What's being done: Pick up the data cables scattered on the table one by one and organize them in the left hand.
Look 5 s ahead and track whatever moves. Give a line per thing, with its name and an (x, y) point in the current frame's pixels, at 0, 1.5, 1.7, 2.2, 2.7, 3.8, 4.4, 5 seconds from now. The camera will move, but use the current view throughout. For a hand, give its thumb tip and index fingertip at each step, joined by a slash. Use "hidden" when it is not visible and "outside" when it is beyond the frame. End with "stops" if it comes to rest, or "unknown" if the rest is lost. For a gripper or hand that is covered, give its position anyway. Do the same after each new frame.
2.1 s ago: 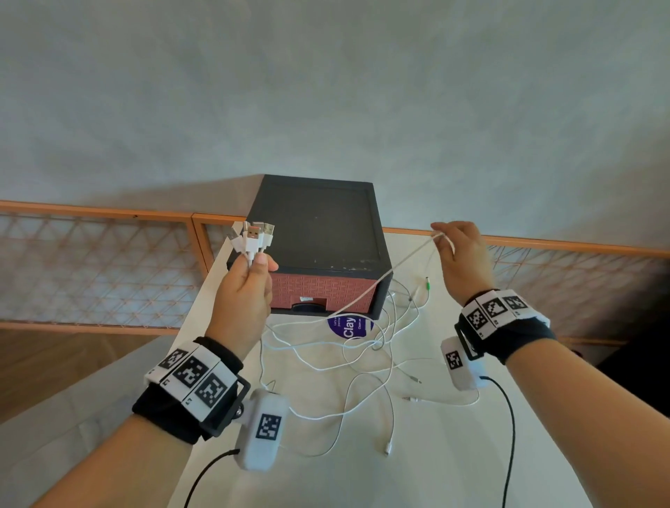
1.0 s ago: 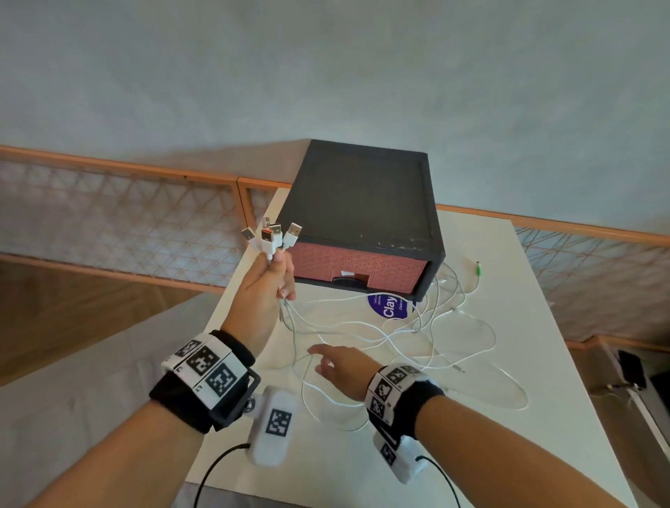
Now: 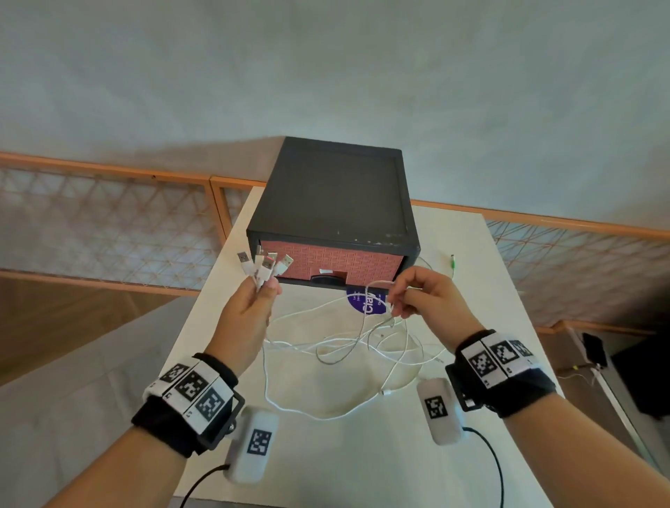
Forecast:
bunch of white data cables: (309, 337) (342, 306) (338, 307) (332, 310) (347, 329) (367, 325) (346, 315) (333, 312)
left hand: (271, 276)/(284, 291) (364, 277)/(361, 297) (352, 272)/(345, 291) (314, 259)/(310, 276) (321, 308)/(298, 326) (362, 278)/(364, 310) (355, 255)/(359, 283) (324, 234)/(322, 266)
right hand: (403, 298)/(396, 294) (332, 327)/(342, 329) (339, 314)/(337, 327) (440, 303)/(435, 310) (474, 274)/(479, 273) (370, 279)/(378, 272) (362, 278)/(389, 241) (413, 258)/(404, 265)

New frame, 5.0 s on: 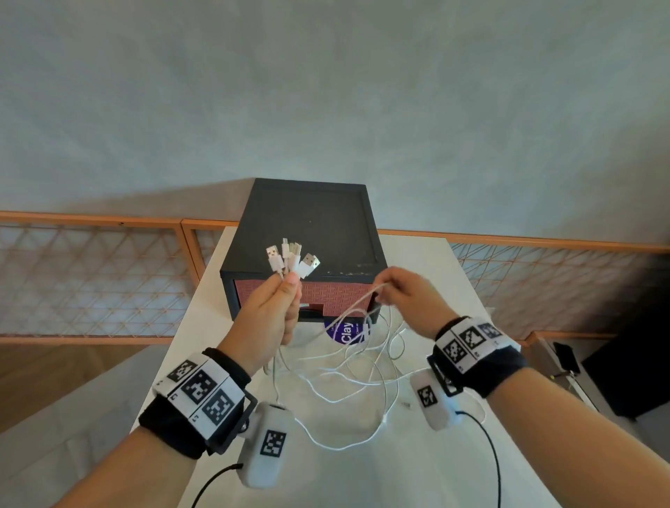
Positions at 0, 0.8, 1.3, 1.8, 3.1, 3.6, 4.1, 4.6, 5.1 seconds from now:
bunch of white data cables: (309, 346) (311, 365) (315, 360) (307, 374) (322, 347) (320, 343) (317, 343) (319, 339) (319, 337)
left hand: (294, 271)/(294, 302) (272, 287)/(276, 317) (286, 289)/(292, 317) (267, 294)/(273, 319) (323, 318)/(328, 317) (319, 307)/(331, 317) (316, 298)/(336, 304) (323, 308)/(337, 319) (322, 298)/(330, 322)
right hand: (381, 286)/(373, 293) (416, 308)/(427, 306) (418, 243)/(423, 232) (416, 368)/(421, 351) (323, 339)/(321, 328) (322, 319)/(339, 313) (325, 343)/(318, 359) (326, 335)/(324, 355) (322, 340)/(319, 357)

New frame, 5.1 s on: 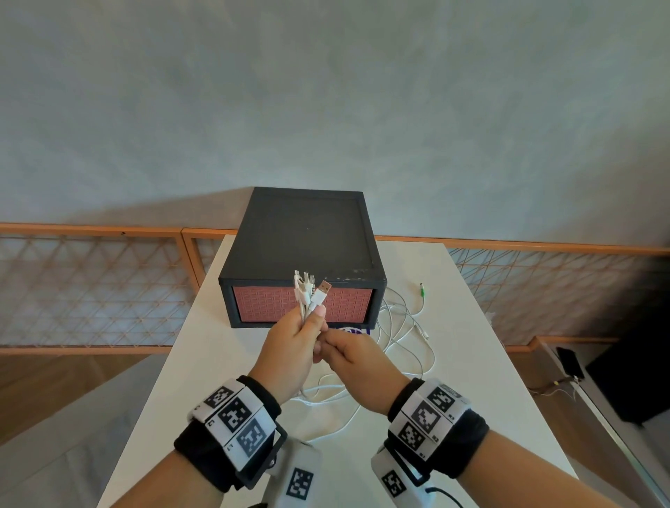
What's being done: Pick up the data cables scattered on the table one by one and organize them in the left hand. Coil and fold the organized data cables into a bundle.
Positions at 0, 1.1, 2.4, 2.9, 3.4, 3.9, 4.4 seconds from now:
bunch of white data cables: (314, 340) (305, 352) (291, 366) (282, 329) (298, 320) (318, 334) (314, 263)
left hand: (317, 302)/(325, 325) (286, 278)/(302, 297) (256, 279)/(264, 299) (231, 265)/(241, 278) (231, 296)/(231, 295) (333, 330)/(333, 335) (237, 247)/(245, 273)
right hand: (317, 343)/(314, 361) (359, 340)/(356, 355) (392, 319)/(391, 299) (280, 347)/(298, 355) (339, 314)/(349, 336) (316, 316)/(329, 335) (389, 295)/(404, 307)

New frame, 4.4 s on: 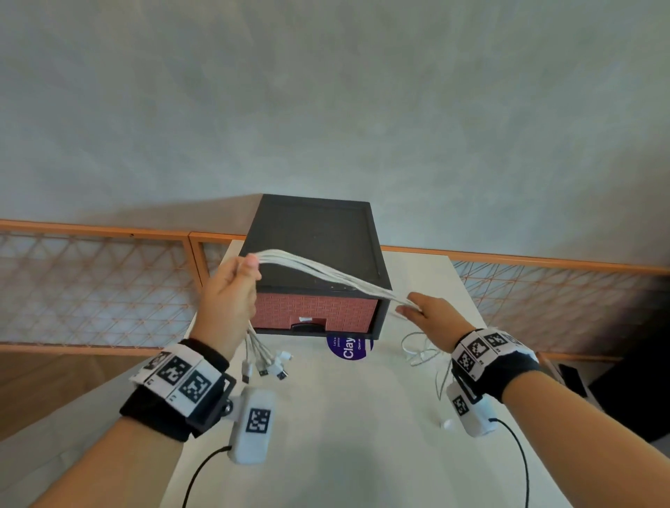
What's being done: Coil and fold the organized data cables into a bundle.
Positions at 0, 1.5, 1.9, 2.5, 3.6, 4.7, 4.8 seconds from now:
bunch of white data cables: (325, 272) (336, 279) (329, 305) (354, 284) (371, 330) (335, 307) (327, 300)
left hand: (252, 255)/(258, 280) (251, 261)/(255, 290) (276, 281)/(290, 306) (334, 311)/(331, 334) (384, 335)/(367, 367) (356, 293)/(357, 329) (346, 281)/(350, 328)
right hand: (396, 307)/(411, 319) (464, 299)/(460, 307) (445, 322)/(430, 299) (368, 245)/(376, 266) (363, 251)/(374, 285) (345, 292)/(341, 259) (327, 350)/(318, 325)

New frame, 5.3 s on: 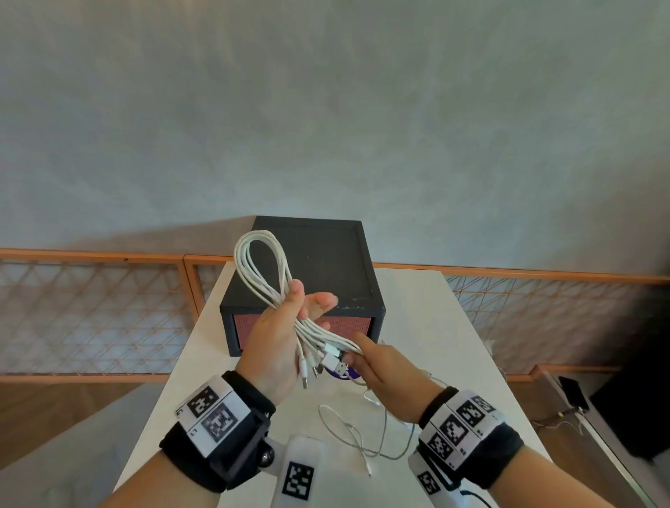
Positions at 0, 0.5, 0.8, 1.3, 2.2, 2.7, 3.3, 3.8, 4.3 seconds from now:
bunch of white data cables: (293, 314) (269, 297) (281, 306) (331, 334) (339, 344) (338, 347) (331, 344) (331, 341) (325, 336)
left hand: (293, 282)/(304, 314) (256, 257)/(262, 279) (290, 276)/(299, 286) (349, 315)/(363, 322) (359, 364)/(349, 362) (351, 361)/(350, 363) (347, 343)/(356, 345) (352, 333)/(346, 354) (340, 328)/(343, 339)
right hand: (345, 352)/(352, 363) (366, 372)/(347, 348) (338, 400)/(323, 392) (332, 331)/(343, 325) (348, 310)/(342, 314) (353, 315)/(357, 329) (341, 333)/(341, 313) (360, 345)/(342, 322) (374, 337)/(369, 330)

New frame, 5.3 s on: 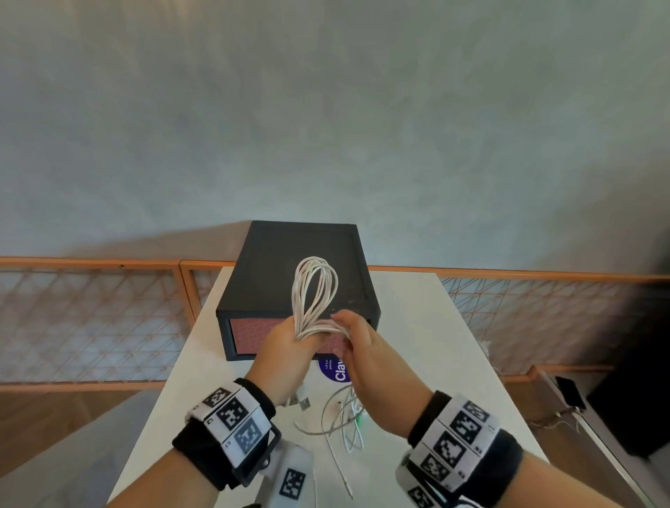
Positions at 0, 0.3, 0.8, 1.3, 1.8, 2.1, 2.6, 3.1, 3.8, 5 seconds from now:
bunch of white data cables: (311, 328) (302, 328) (329, 327) (350, 321) (349, 328) (357, 331) (360, 340) (354, 343) (355, 354) (303, 313)
left hand: (329, 321)/(335, 325) (318, 326)/(316, 341) (341, 330)/(331, 353) (362, 340)/(357, 360) (353, 338)/(351, 363) (358, 333)/(353, 360) (392, 352)/(385, 313) (368, 349)/(362, 370) (375, 366)/(363, 389) (324, 296)/(339, 319)
right hand: (340, 344)/(327, 316) (356, 341)/(340, 320) (361, 312)/(340, 300) (360, 261)/(348, 262) (379, 276)/(359, 276) (388, 273)/(356, 276) (387, 282)/(345, 295) (366, 275)/(345, 272) (339, 279)/(336, 302) (336, 349)/(333, 354)

